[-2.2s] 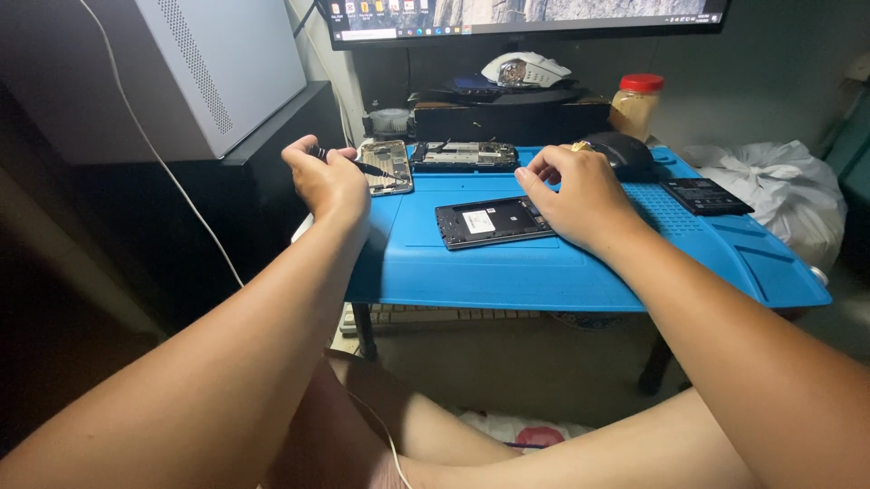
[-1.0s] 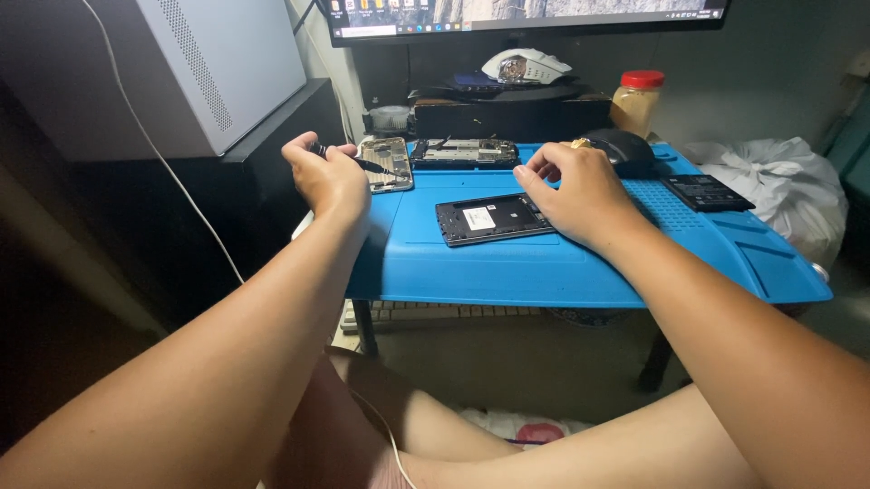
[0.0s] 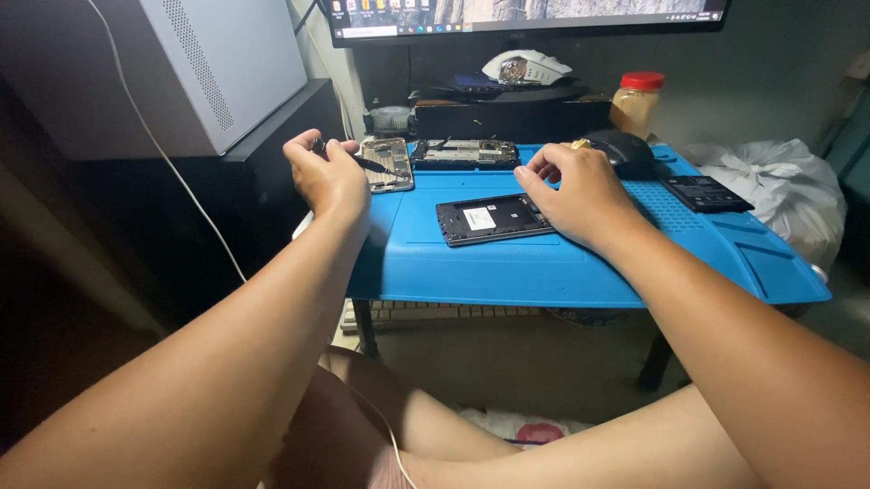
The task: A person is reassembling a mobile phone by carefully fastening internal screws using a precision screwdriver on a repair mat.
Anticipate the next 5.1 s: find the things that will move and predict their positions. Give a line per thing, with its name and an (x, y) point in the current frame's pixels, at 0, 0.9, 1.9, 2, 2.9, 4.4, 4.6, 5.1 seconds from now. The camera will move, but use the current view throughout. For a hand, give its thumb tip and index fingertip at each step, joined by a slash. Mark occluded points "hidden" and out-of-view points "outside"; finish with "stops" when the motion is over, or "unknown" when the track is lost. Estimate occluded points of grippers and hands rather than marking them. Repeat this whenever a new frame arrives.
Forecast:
black precision screwdriver: (359, 162) (358, 161) (358, 161) (358, 161) (359, 161) (402, 159) (414, 158) (436, 157)
left hand: (332, 149)/(317, 138) (332, 151)/(318, 139) (331, 152)/(317, 139) (332, 152)/(318, 139) (332, 149)/(318, 137) (387, 124)/(370, 111) (400, 118)/(389, 102) (450, 135)/(432, 91)
right hand: (522, 166)/(525, 176) (522, 166)/(525, 178) (522, 166)/(525, 178) (522, 166)/(525, 178) (518, 169)/(523, 179) (511, 176)/(519, 186) stops

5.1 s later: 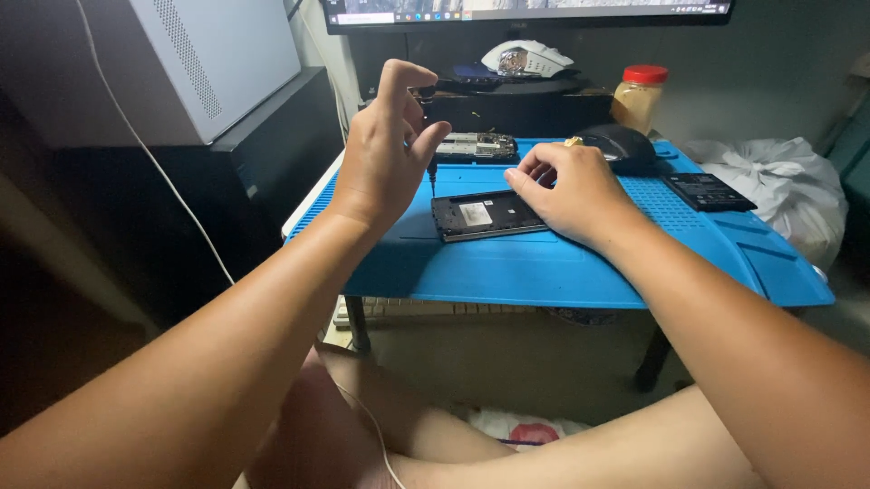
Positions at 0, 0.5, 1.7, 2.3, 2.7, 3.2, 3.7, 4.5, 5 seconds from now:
black precision screwdriver: (430, 149) (438, 147) (429, 129) (428, 131) (424, 134) (422, 110) (403, 93) (413, 148) (444, 137)
left hand: (444, 127)/(426, 79) (438, 123)/(441, 77) (433, 138)/(429, 74) (433, 144)/(426, 74) (429, 155)/(416, 72) (437, 123)/(421, 112) (420, 105)/(403, 91) (423, 163)/(387, 89) (453, 159)/(444, 78)

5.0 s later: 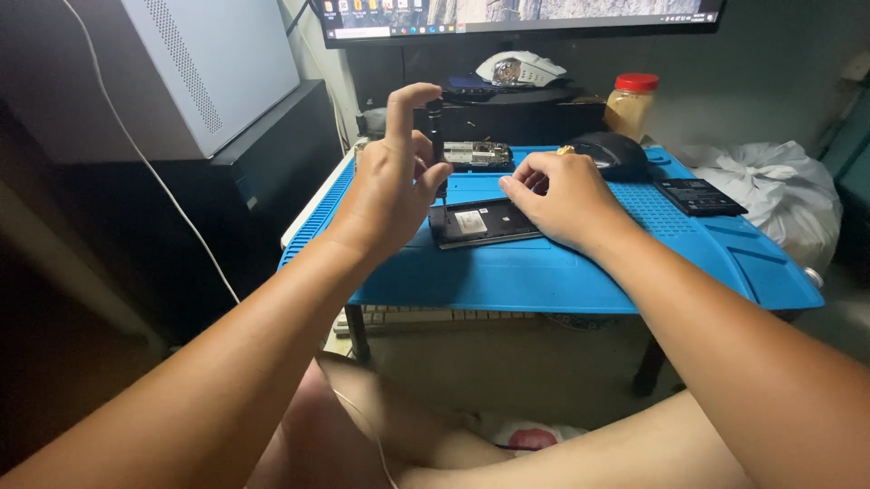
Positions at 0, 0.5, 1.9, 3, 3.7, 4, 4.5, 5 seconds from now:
black precision screwdriver: (438, 149) (424, 153) (436, 147) (408, 131) (391, 121) (389, 157) (392, 159) (424, 151)
left hand: (447, 170)/(437, 93) (438, 166)/(416, 100) (443, 160)/(437, 90) (422, 140)/(400, 129) (404, 127)/(387, 117) (406, 169)/(362, 106) (408, 174)/(369, 108) (431, 166)/(420, 98)

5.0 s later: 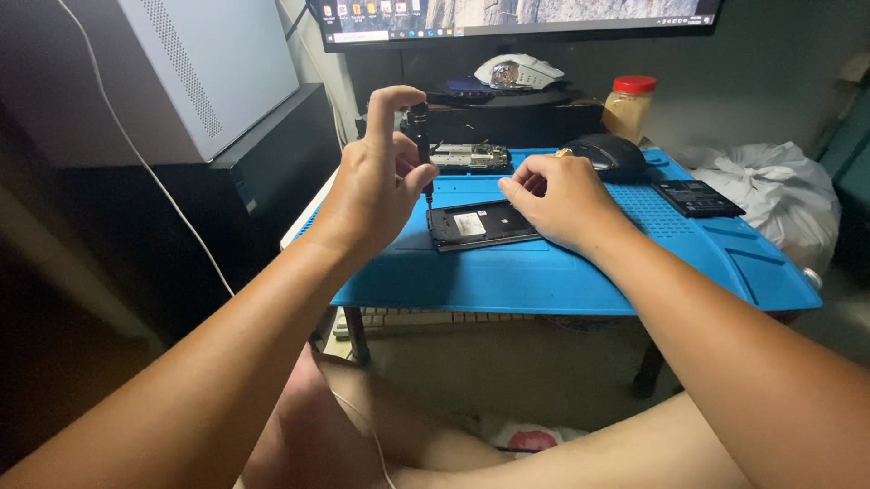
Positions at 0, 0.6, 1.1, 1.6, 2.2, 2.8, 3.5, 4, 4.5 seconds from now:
black precision screwdriver: (424, 153) (421, 147) (422, 147) (423, 146) (422, 145) (426, 154) (421, 151) (398, 132) (412, 128)
left hand: (431, 169)/(420, 100) (433, 156)/(417, 101) (431, 153)/(417, 101) (429, 152)/(417, 102) (430, 153)/(414, 102) (426, 167)/(418, 100) (433, 179)/(418, 101) (417, 152)/(392, 114) (425, 143)/(410, 125)

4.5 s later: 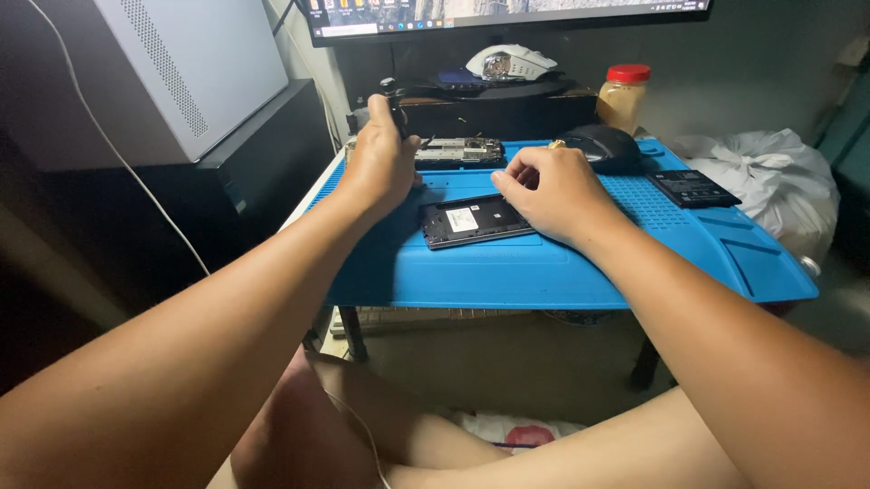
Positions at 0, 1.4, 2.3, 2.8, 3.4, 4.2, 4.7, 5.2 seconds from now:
black precision screwdriver: (401, 124) (396, 157) (415, 154) (412, 153) (409, 153) (410, 156) (393, 122) (373, 124)
left hand: (415, 138)/(399, 120) (408, 185)/(379, 96) (419, 175)/(420, 95) (424, 180)/(416, 90) (416, 176)/(413, 91) (422, 186)/(412, 91) (411, 137)/(398, 126) (393, 138)/(379, 120)

